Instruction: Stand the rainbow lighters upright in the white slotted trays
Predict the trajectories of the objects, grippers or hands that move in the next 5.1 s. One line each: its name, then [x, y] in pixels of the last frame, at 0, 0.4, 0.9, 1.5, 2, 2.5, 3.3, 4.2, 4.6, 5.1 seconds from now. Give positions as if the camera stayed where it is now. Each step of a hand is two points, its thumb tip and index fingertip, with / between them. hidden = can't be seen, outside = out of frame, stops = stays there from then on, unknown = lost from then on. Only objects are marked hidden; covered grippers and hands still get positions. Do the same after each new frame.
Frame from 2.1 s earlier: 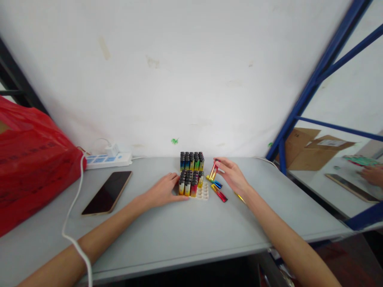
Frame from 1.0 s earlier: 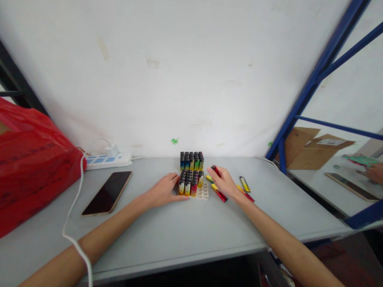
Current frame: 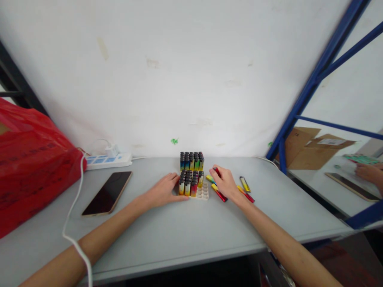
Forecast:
red and yellow lighter: [217, 171] [209, 175] [202, 181] [201, 181] [201, 181] [201, 181] [201, 181] hidden hidden hidden
white and yellow lighter: [245, 184] [245, 184] [245, 184] [245, 184] [249, 186] [222, 174] [210, 174] [201, 186] stops
right hand: [209, 169]/[215, 178] [205, 174]/[211, 183] [201, 183]/[209, 189] [204, 178]/[211, 184] [241, 179]/[245, 179] [217, 166]/[216, 171] [206, 171]/[211, 179] [197, 188]/[200, 190] [200, 187]/[209, 190] [217, 180]/[219, 180]

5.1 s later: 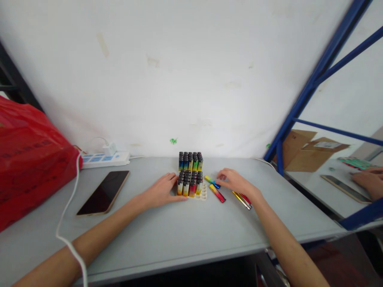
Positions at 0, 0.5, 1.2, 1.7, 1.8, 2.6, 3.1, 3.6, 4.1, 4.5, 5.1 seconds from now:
blue and yellow lighter: [212, 182] [211, 181] [225, 164] [220, 174] [220, 172] [202, 188] [199, 189] stops
red and yellow lighter: [217, 193] [217, 193] [217, 193] [217, 193] [217, 193] [217, 193] [217, 193] [216, 184] [215, 172] stops
right hand: [216, 180]/[217, 181] [215, 185]/[217, 183] [223, 158]/[221, 161] [212, 171]/[219, 179] [213, 170]/[219, 178] [199, 186]/[207, 192] [210, 175]/[212, 186] [216, 189]/[218, 187] [216, 164]/[213, 170] [210, 168]/[214, 176] [210, 170]/[217, 179]

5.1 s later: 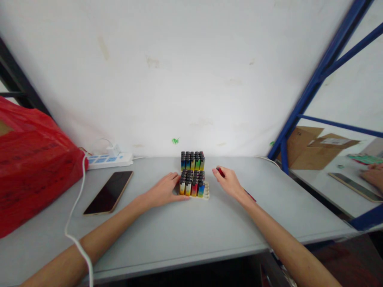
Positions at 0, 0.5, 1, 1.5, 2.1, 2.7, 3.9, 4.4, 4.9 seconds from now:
red and yellow lighter: [220, 172] [211, 175] [205, 176] stops
red and yellow lighter: [249, 196] [249, 196] [249, 196] [239, 189] [215, 179] stops
white and yellow lighter: [246, 200] [246, 200] [246, 200] [239, 195] [215, 183] [220, 187] [221, 176] [223, 167] [215, 171]
right hand: [212, 169]/[219, 179] [209, 173]/[213, 180] [218, 170]/[217, 170] [237, 199]/[236, 186] [216, 186]/[211, 179] [223, 189]/[220, 189] [216, 177]/[219, 184] [215, 163]/[224, 177] [212, 169]/[214, 177]

